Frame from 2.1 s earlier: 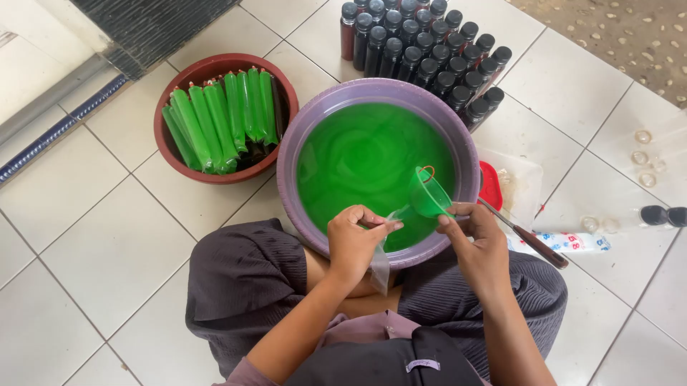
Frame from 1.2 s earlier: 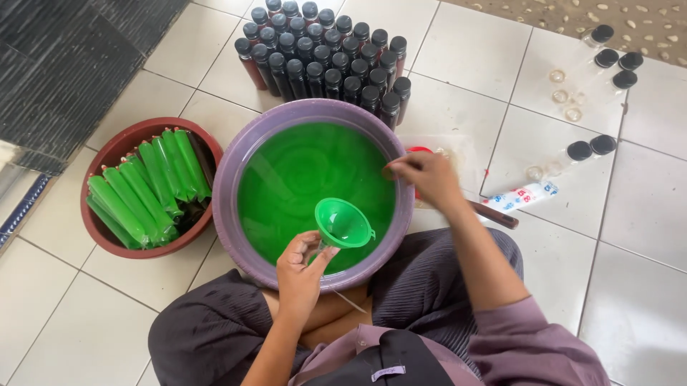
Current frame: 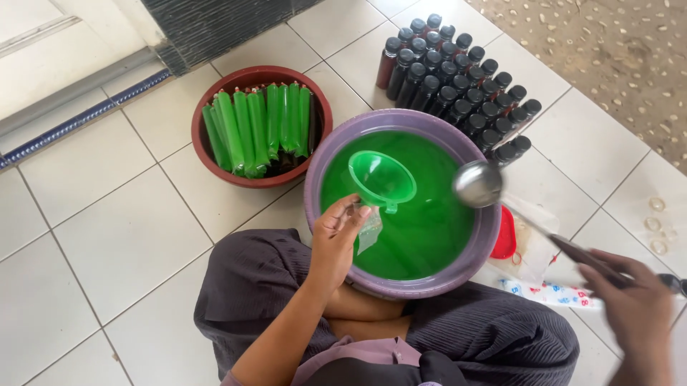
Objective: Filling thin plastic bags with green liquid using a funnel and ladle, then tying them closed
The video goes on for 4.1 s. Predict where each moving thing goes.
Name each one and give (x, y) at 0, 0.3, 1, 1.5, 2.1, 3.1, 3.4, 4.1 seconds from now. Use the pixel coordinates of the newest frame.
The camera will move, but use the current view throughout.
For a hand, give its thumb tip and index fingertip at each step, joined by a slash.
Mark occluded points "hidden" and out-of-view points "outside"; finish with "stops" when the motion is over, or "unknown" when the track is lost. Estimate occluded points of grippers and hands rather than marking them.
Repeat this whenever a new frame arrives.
green plastic funnel: (381, 179) (360, 184) (340, 187) (331, 184) (327, 186) (353, 192) (345, 191) (345, 191)
thin plastic bag: (368, 231) (349, 233) (343, 235) (334, 225) (328, 227) (352, 233) (348, 233) (345, 230)
metal ladle with brown handle: (547, 235) (453, 188) (420, 189) (402, 251) (382, 235) (449, 252) (413, 266) (429, 192)
left hand: (366, 211)/(366, 196) (346, 217)/(348, 202) (341, 218)/(338, 207) (326, 213)/(328, 202) (326, 215)/(324, 206) (348, 222)/(348, 207) (344, 222)/(342, 200) (345, 222)/(341, 209)
right hand: (580, 269)/(594, 252) (475, 224)/(479, 209) (417, 219)/(418, 206) (406, 284)/(403, 268) (383, 242)/(374, 233) (439, 291)/(440, 275) (414, 304)/(412, 293) (426, 219)/(423, 210)

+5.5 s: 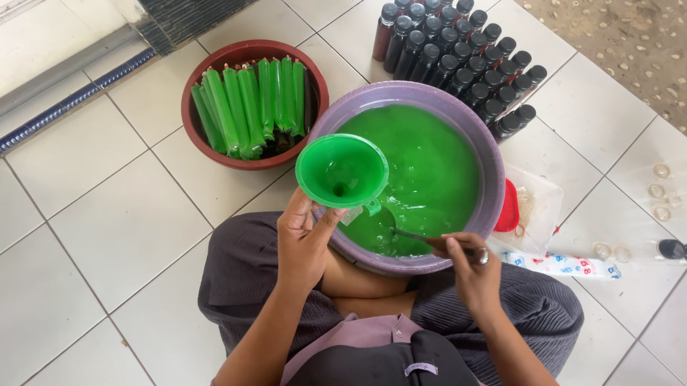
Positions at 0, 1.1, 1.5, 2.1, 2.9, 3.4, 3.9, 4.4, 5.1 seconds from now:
green plastic funnel: (341, 172) (407, 146) (427, 126) (414, 111) (407, 89) (399, 95) (398, 105) (410, 104) (414, 87)
thin plastic bag: (351, 216) (384, 187) (394, 179) (398, 165) (388, 160) (381, 162) (379, 171) (386, 175) (389, 161)
metal ladle with brown handle: (423, 239) (615, 134) (614, 124) (590, 156) (487, 185) (474, 205) (565, 150) (646, 56) (649, 42)
left hand: (343, 205)/(333, 173) (395, 180)/(385, 164) (415, 153)/(407, 140) (418, 133)/(415, 116) (409, 123)/(404, 105) (401, 128)/(396, 111) (396, 140)/(393, 121) (406, 141)/(401, 120) (412, 120)/(408, 106)
right hand: (449, 242)/(444, 240) outside outside (681, 288)/(664, 237) (487, 215)/(487, 203) (512, 202)/(502, 205) outside/(643, 148) outside outside

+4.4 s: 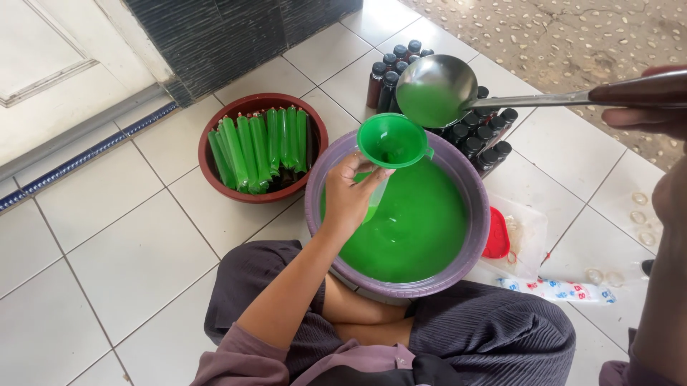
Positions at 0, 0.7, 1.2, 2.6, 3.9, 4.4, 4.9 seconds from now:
green plastic funnel: (392, 140) (393, 127) (395, 122) (383, 124) (390, 134) (386, 136) (363, 160)
thin plastic bag: (375, 199) (376, 187) (375, 183) (366, 187) (373, 189) (382, 187) (389, 204)
metal ladle with brown handle: (564, 99) (548, 89) (526, 116) (482, 197) (523, 133) (607, 180) (531, 272)
left hand: (390, 170)/(386, 154) (394, 152)/(389, 142) (392, 147)/(388, 134) (381, 156)/(378, 143) (387, 160)/(383, 148) (389, 165)/(384, 152) (381, 188)/(373, 168)
right hand: outside/(643, 78) outside/(631, 71) (641, 207)/(606, 162) (547, 187)/(525, 193) (625, 212)/(598, 182) (646, 265)/(622, 215) (575, 281)/(570, 286)

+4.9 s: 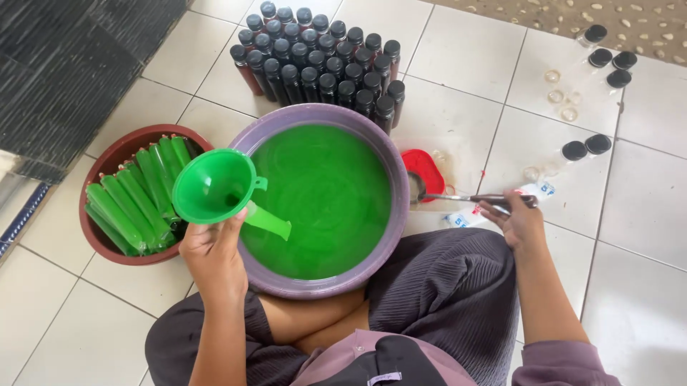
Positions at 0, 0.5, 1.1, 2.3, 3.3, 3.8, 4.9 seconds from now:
green plastic funnel: (215, 187) (266, 187) (419, 151) (425, 190) stops
thin plastic bag: (265, 221) (290, 231) (276, 226) (259, 240) (303, 256) (299, 229) (305, 224)
left hand: (247, 209)/(227, 192) (281, 214)/(272, 200) (277, 216)/(277, 212) (280, 231)/(273, 214) (263, 199)/(274, 209) (254, 188)/(267, 196) (287, 191)/(295, 191)
right hand: (505, 192)/(504, 197) (329, 225)/(318, 164) (424, 164)/(434, 156) (269, 227)/(260, 222) (313, 253)/(300, 269) (318, 263)/(327, 237) (448, 195)/(449, 202)

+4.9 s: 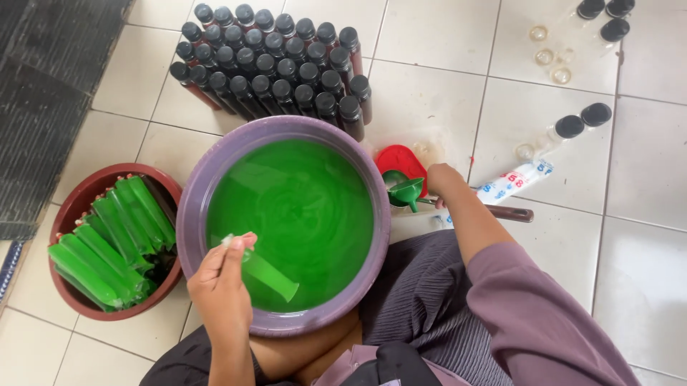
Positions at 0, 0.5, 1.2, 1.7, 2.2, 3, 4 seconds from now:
thin plastic bag: (265, 273) (260, 289) (246, 352) (198, 342) (168, 235) (153, 223) (195, 301)
rubber band: hidden hidden (263, 283) (224, 314) (228, 311) (221, 276) (244, 249)
left hand: (238, 240)/(249, 237) (239, 258)/(239, 255) (243, 309)/(256, 315) (198, 313)/(214, 312) (197, 304)/(224, 305) (177, 289)/(204, 296) (200, 283)/(215, 292)
right hand: (435, 191)/(437, 197) (441, 166)/(440, 159) (257, 281)/(260, 282) (251, 307)/(262, 317) (239, 330)/(265, 339) (243, 306)/(269, 300) (291, 212)/(303, 218)

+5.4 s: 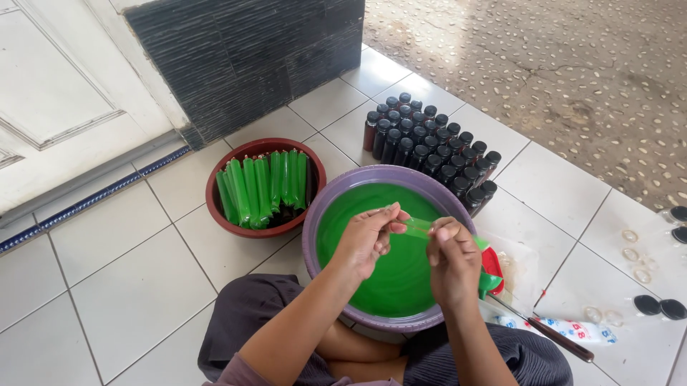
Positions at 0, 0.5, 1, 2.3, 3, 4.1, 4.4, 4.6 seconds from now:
thin plastic bag: (425, 229) (399, 272) (389, 306) (391, 280) (388, 295) (369, 272) (371, 274) (369, 266)
rubber band: (414, 225) (391, 253) hidden (402, 274) (389, 280) (382, 261) hidden hidden
left hand: (395, 205)/(405, 215) (382, 241)/(392, 248) (377, 263)/(381, 268) (390, 259)/(394, 269) (386, 277)/(378, 288) (384, 274)/(379, 259) (388, 270)/(382, 252) (381, 264)/(377, 253)
right hand: (443, 232)/(442, 243) (387, 264)/(385, 261) (379, 291)/(379, 291) (426, 262)/(429, 282) (386, 290)/(387, 281) (383, 266)/(385, 264) (386, 261)/(390, 260) (384, 255)/(387, 256)

